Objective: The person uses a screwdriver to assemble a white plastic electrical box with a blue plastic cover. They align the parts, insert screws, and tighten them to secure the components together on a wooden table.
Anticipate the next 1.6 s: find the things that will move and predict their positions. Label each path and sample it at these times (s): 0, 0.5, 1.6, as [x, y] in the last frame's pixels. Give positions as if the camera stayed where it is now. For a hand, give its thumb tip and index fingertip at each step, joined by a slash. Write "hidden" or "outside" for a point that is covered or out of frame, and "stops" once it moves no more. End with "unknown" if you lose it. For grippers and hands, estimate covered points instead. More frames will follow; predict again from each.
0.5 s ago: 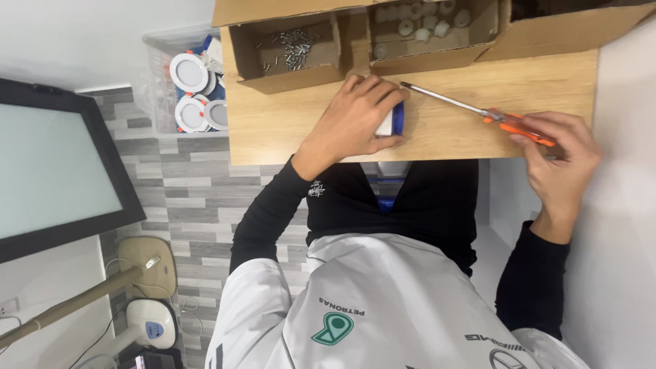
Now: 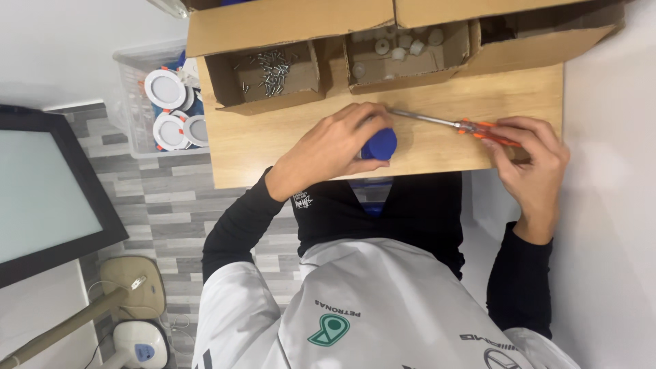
white electrical box with blue cover: [375, 145] [361, 140] [347, 152]
left hand: [388, 164]/[388, 126] [368, 169]/[378, 133] [354, 180]/[342, 148]
right hand: [488, 134]/[492, 130] [430, 132]/[434, 124] [376, 135]/[371, 139]

